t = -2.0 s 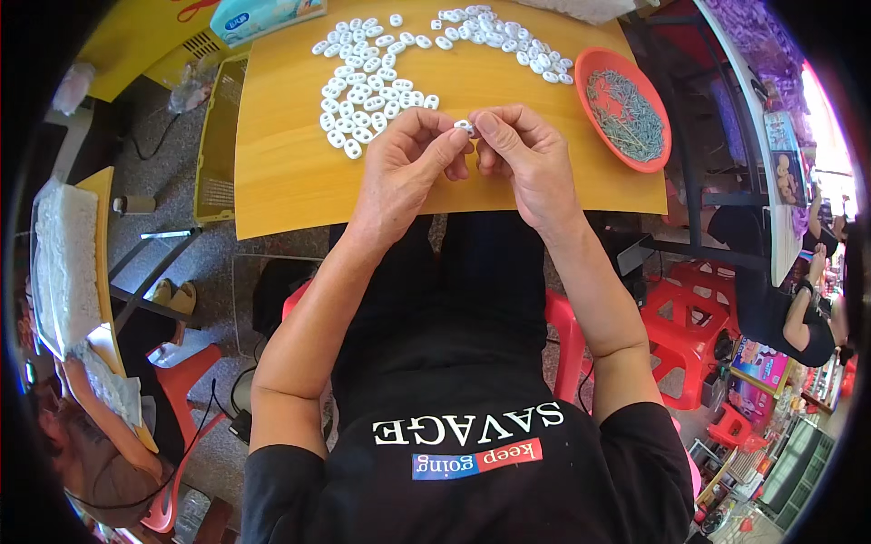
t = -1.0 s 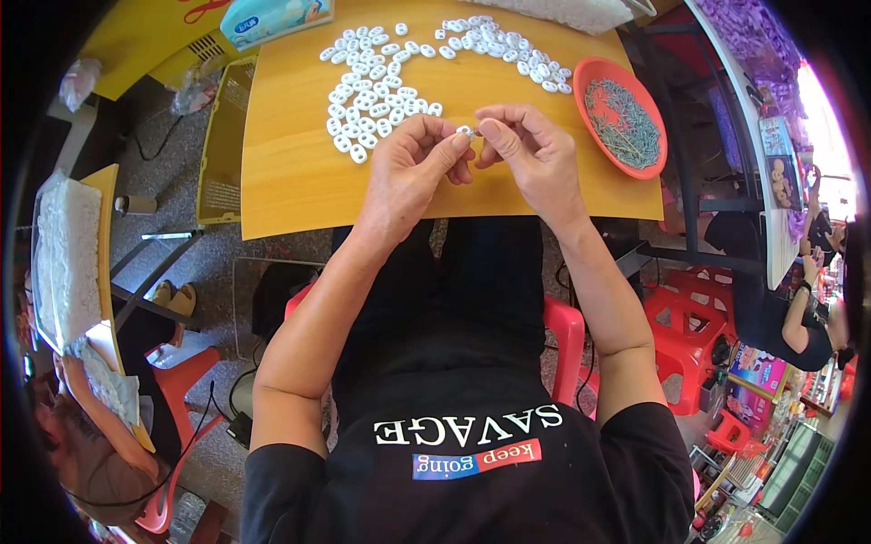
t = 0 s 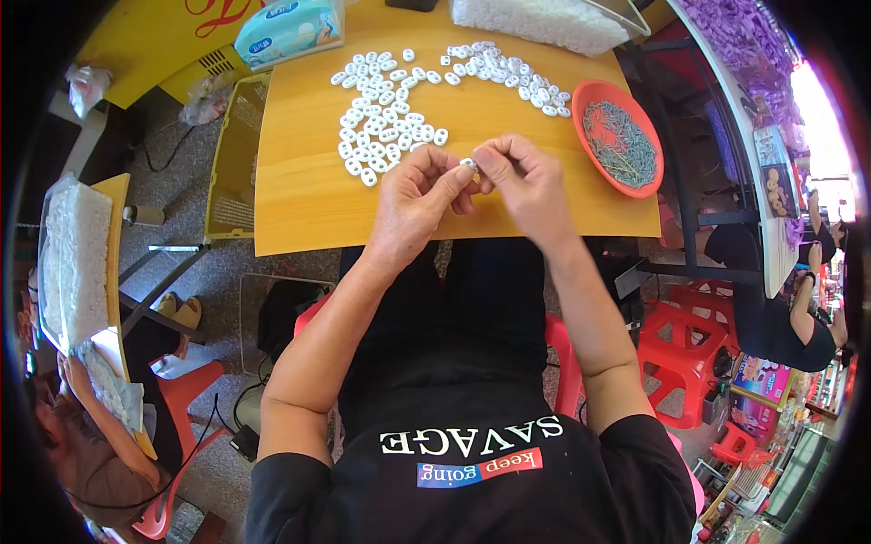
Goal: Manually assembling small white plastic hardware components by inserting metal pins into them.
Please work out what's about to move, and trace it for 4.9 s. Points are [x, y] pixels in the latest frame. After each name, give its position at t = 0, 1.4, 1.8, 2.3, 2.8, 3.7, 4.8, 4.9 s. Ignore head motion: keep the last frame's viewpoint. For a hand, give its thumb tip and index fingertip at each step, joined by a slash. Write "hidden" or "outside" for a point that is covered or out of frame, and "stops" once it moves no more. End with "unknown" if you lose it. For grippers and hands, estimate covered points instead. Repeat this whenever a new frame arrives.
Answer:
white oval plastic shell: hidden [485, 133] [488, 152] [489, 144] [484, 148] [474, 153] hidden hidden
left hand: [465, 166]/[462, 170] [457, 157]/[458, 155] [462, 164]/[463, 161] [464, 159]/[462, 156] [467, 158]/[463, 159] [473, 162]/[472, 157] [224, 125]/[205, 115] [235, 122]/[205, 114]
right hand: [481, 152]/[476, 161] [494, 138]/[484, 132] [496, 143]/[483, 136] [504, 146]/[494, 133] [496, 152]/[489, 138] [488, 156]/[482, 135] [481, 79]/[478, 74] [477, 62]/[475, 52]

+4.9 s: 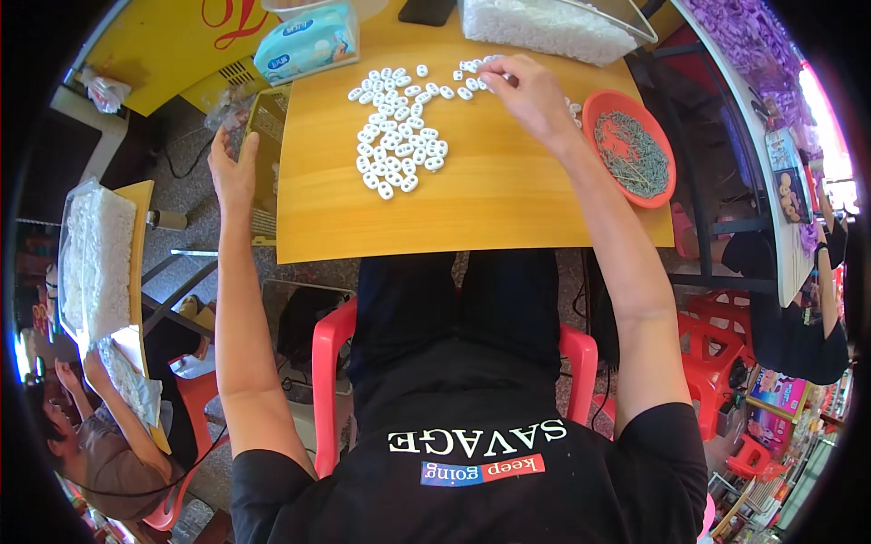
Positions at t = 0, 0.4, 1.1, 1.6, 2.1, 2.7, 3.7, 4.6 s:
small white plastic insert: hidden hidden hidden [478, 149] [493, 173] [510, 164] [514, 174] [515, 173]
left hand: [255, 135]/[225, 127] [380, 142]/[367, 104] [464, 162]/[472, 153] [480, 159]/[477, 151] [494, 180]/[493, 172] [503, 178]/[501, 164] [509, 174]/[508, 169] [513, 172]/[511, 171]
right hand: [487, 75]/[484, 66] [464, 74]/[458, 69] [470, 92]/[461, 84] [490, 148]/[476, 143] [503, 175]/[502, 169] [521, 167]/[511, 159] [616, 127]/[619, 123] [617, 123]/[606, 113]

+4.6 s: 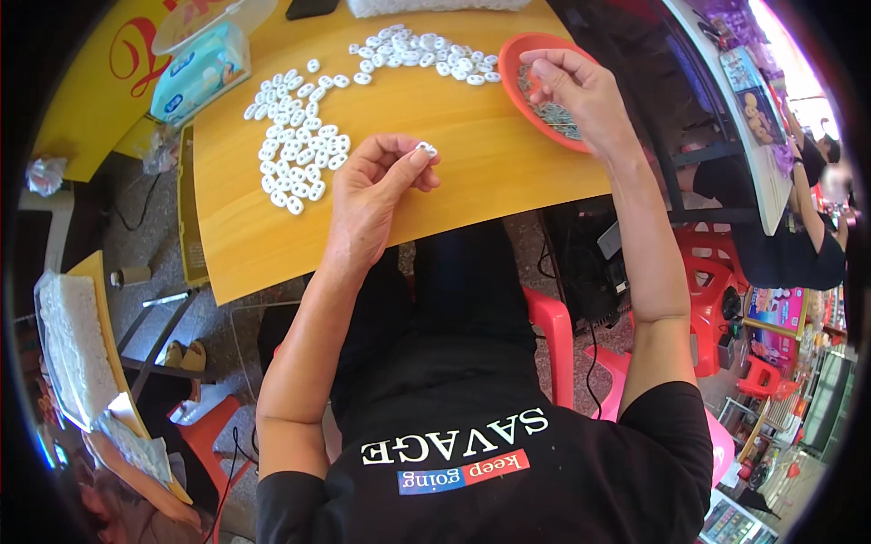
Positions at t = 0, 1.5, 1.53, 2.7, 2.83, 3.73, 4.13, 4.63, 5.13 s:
small white plastic insert: [426, 150] [415, 145] [414, 144] [411, 141] [414, 142] [421, 143] [419, 143] [407, 140] [406, 140]
white oval plastic shell: [362, 78] [362, 78] [362, 78] [362, 78] [362, 78] [407, 103] [413, 119] [421, 120] [421, 125]
small metal pin: [524, 61] hidden hidden [421, 136] [423, 136] [429, 137] [426, 139] [415, 135] [414, 135]
left hand: [421, 150]/[422, 148] [417, 148]/[417, 152] [416, 147]/[417, 150] [410, 143]/[409, 145] [411, 145]/[411, 144] [418, 146]/[418, 142] [413, 148]/[412, 142] [406, 145]/[405, 142] [403, 145]/[402, 139]
right hand: [538, 66]/[524, 58] [424, 140]/[427, 145] [424, 138]/[427, 144] [407, 85]/[409, 92] [382, 66]/[381, 58] [416, 94]/[407, 92] [426, 116]/[417, 106] [438, 118]/[432, 110] [433, 124]/[424, 108]

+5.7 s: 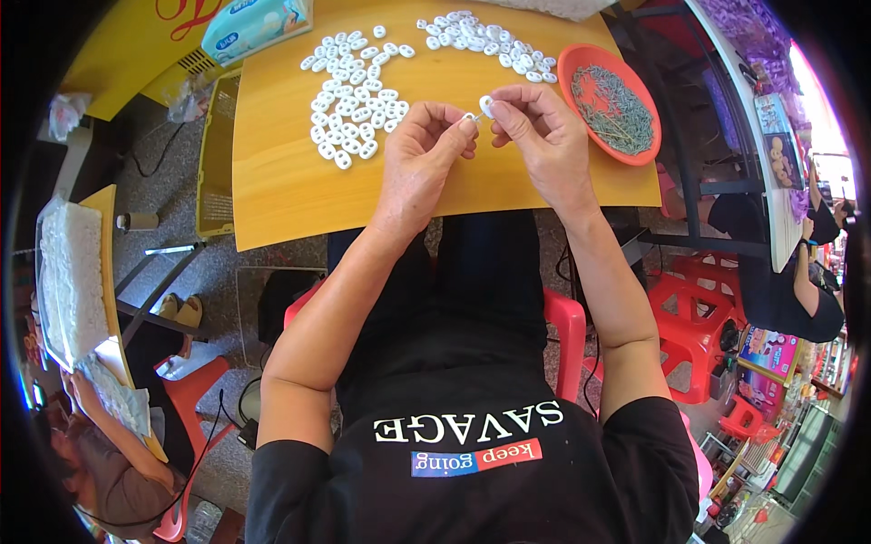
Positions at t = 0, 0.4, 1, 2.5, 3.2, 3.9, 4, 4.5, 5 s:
small white plastic insert: [470, 118] [469, 119] [472, 118] [452, 120] hidden hidden hidden hidden hidden
white oval plastic shell: [487, 106] [487, 108] [480, 113] [453, 116] hidden hidden hidden hidden hidden
small white plastic insert: hidden hidden hidden hidden hidden [431, 60] [437, 79] [450, 116] [461, 118]
left hand: [470, 122]/[465, 121] [471, 122]/[464, 123] [473, 122]/[467, 124] [457, 121]/[482, 115] [217, 105]/[190, 98] [424, 100]/[430, 96] [432, 98]/[436, 92] [444, 120]/[442, 120] [453, 123]/[454, 121]
right hand: [498, 106]/[496, 100] [498, 109]/[495, 102] [492, 115]/[489, 106] [475, 120]/[469, 79] [439, 16]/[439, 15] [443, 53]/[438, 59] [453, 74]/[445, 78] [465, 117]/[463, 116] [475, 119]/[470, 115]

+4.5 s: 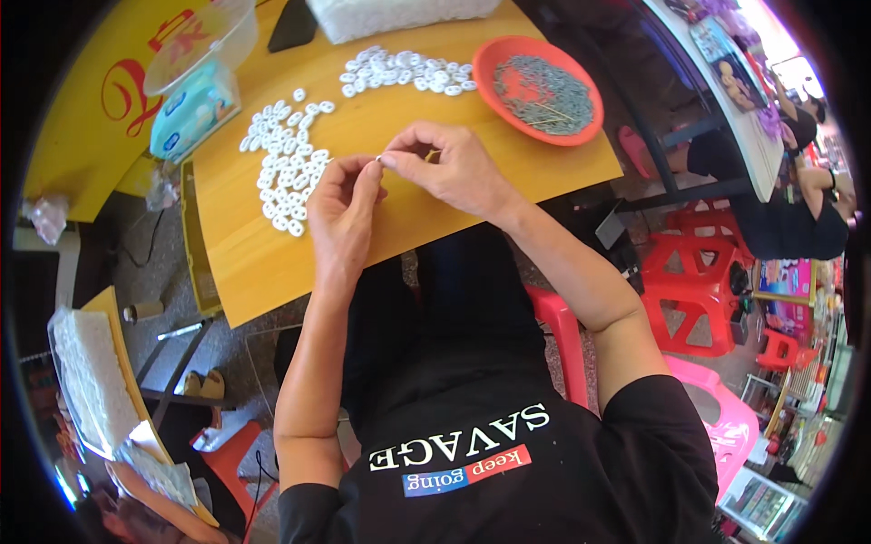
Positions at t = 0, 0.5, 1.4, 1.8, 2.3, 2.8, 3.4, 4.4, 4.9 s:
small white plastic insert: [380, 159] [388, 159] [404, 164] [403, 164] [398, 163] [399, 160] [399, 159] [394, 158] [400, 162]
small metal pin: hidden hidden hidden hidden hidden [421, 129] [409, 157] hidden hidden
left hand: [375, 165]/[376, 164] [381, 166]/[384, 163] [391, 166]/[395, 163] [392, 166]/[396, 162] [388, 165]/[393, 162] [394, 164]/[399, 161] [397, 164]/[401, 163] [397, 163]/[399, 166] [400, 166]/[405, 171]
right hand: [391, 157]/[392, 155] [399, 156]/[396, 152] [443, 140]/[438, 127] [543, 84]/[543, 80] [541, 79]/[547, 77] [439, 127]/[426, 121] [413, 146]/[411, 149] [406, 150]/[408, 153] [410, 158]/[421, 152]

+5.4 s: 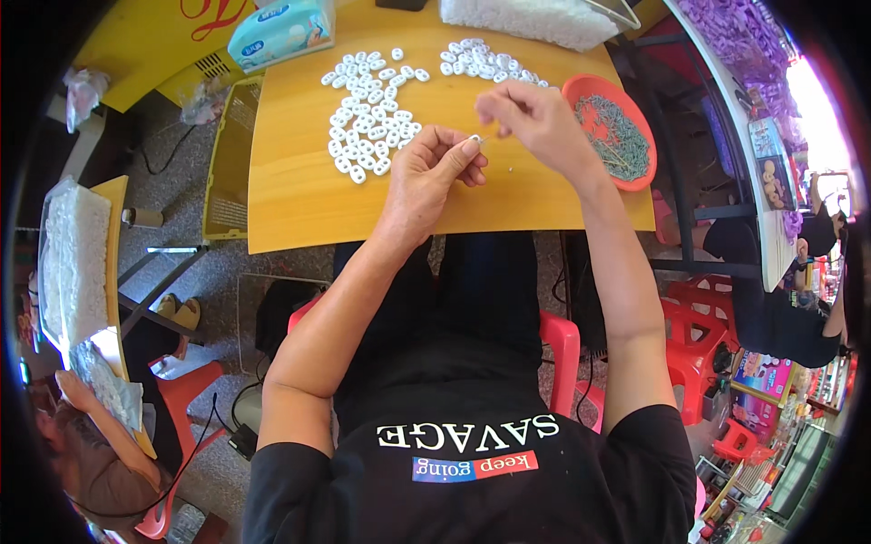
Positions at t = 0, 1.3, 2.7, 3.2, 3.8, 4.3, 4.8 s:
white oval plastic shell: [446, 68] hidden [490, 124] [492, 125] [488, 127] [479, 132] [474, 132]
right hand: [483, 102]/[482, 111] [480, 99]/[467, 91] [497, 134]/[494, 118] [502, 130]/[495, 117] [497, 134]/[497, 121] [490, 137]/[489, 126] [481, 141]/[482, 132]

